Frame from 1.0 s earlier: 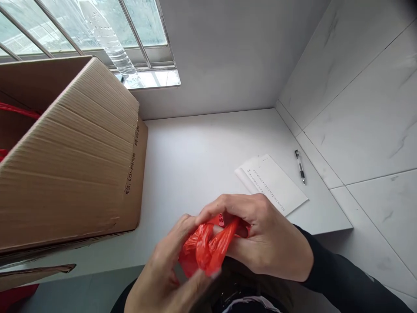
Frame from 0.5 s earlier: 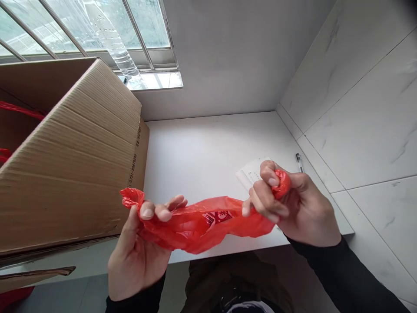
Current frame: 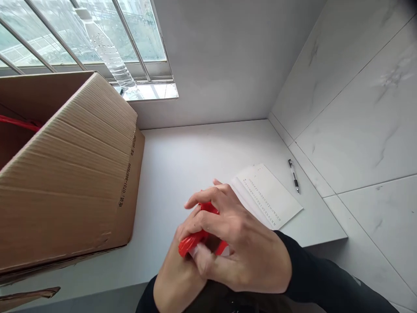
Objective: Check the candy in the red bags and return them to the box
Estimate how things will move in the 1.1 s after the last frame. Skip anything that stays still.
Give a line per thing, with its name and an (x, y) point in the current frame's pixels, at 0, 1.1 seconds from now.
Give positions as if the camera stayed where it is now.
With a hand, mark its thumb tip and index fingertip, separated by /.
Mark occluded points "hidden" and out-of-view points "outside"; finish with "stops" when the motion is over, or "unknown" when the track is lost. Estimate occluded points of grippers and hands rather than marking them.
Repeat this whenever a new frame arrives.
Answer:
red plastic bag of candy: (203, 233) (212, 233)
left hand: (233, 242)/(224, 232) (192, 220)/(208, 203)
right hand: (201, 246)/(187, 243) (209, 210)/(199, 210)

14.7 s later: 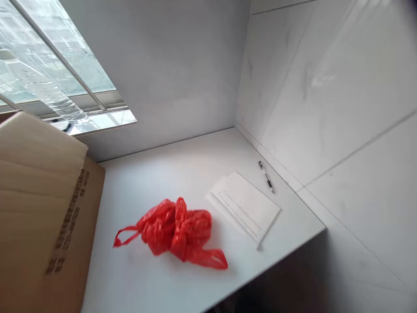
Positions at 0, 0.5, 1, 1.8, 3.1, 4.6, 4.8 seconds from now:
red plastic bag of candy: (194, 235) (194, 235) (194, 235) (196, 250) (187, 269) (199, 297) (202, 300)

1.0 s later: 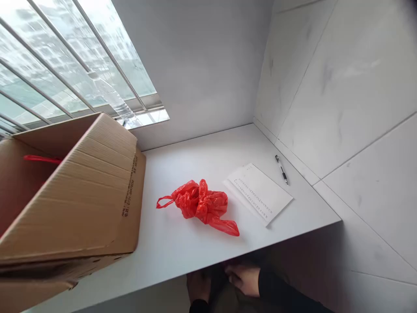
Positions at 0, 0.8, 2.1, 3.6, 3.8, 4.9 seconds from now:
red plastic bag of candy: (214, 207) (212, 220) (205, 231) (214, 251) (215, 254) (210, 263)
left hand: (207, 272)/(203, 264) (203, 230)/(199, 225) (175, 238)/(172, 236) (190, 258)/(176, 253) (186, 256)/(173, 241) unknown
right hand: (229, 299)/(224, 286) (215, 221)/(208, 213) (235, 208)/(236, 213) (230, 240)/(227, 233) (229, 233)/(229, 237) (218, 228)/(217, 228)

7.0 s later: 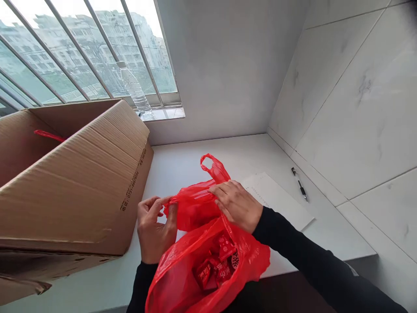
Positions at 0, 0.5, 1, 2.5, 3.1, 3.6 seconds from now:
red plastic bag of candy: (208, 268) (211, 278) (213, 280) (219, 275) stops
red plastic bag of candy: (195, 204) (198, 216) (200, 216) (198, 214) (196, 215) (199, 210)
left hand: (177, 202)/(174, 199) (178, 209)/(174, 201) (180, 208)/(172, 204) (176, 210)/(170, 205) (174, 210)/(171, 202) (178, 210)/(172, 202)
right hand: (219, 200)/(209, 197) (221, 214)/(215, 215) (224, 220)/(220, 207) (227, 208)/(225, 209) (211, 206)/(212, 211) (220, 206)/(216, 205)

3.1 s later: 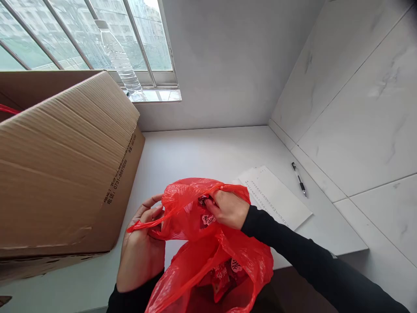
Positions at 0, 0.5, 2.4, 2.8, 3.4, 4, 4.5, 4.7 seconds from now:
red plastic bag of candy: (215, 275) (214, 273) hidden (220, 148) (211, 159) stops
red plastic bag of candy: (191, 210) (194, 204) (181, 202) (213, 215) (198, 227) (208, 238) stops
left hand: (167, 207)/(163, 197) (172, 208)/(164, 198) (142, 266)/(101, 248) (187, 212)/(180, 210) (179, 218)/(179, 205) (179, 229)/(178, 215) (177, 231)/(169, 214) (176, 230)/(168, 213)
right hand: (208, 201)/(208, 205) (217, 200)/(213, 200) unknown

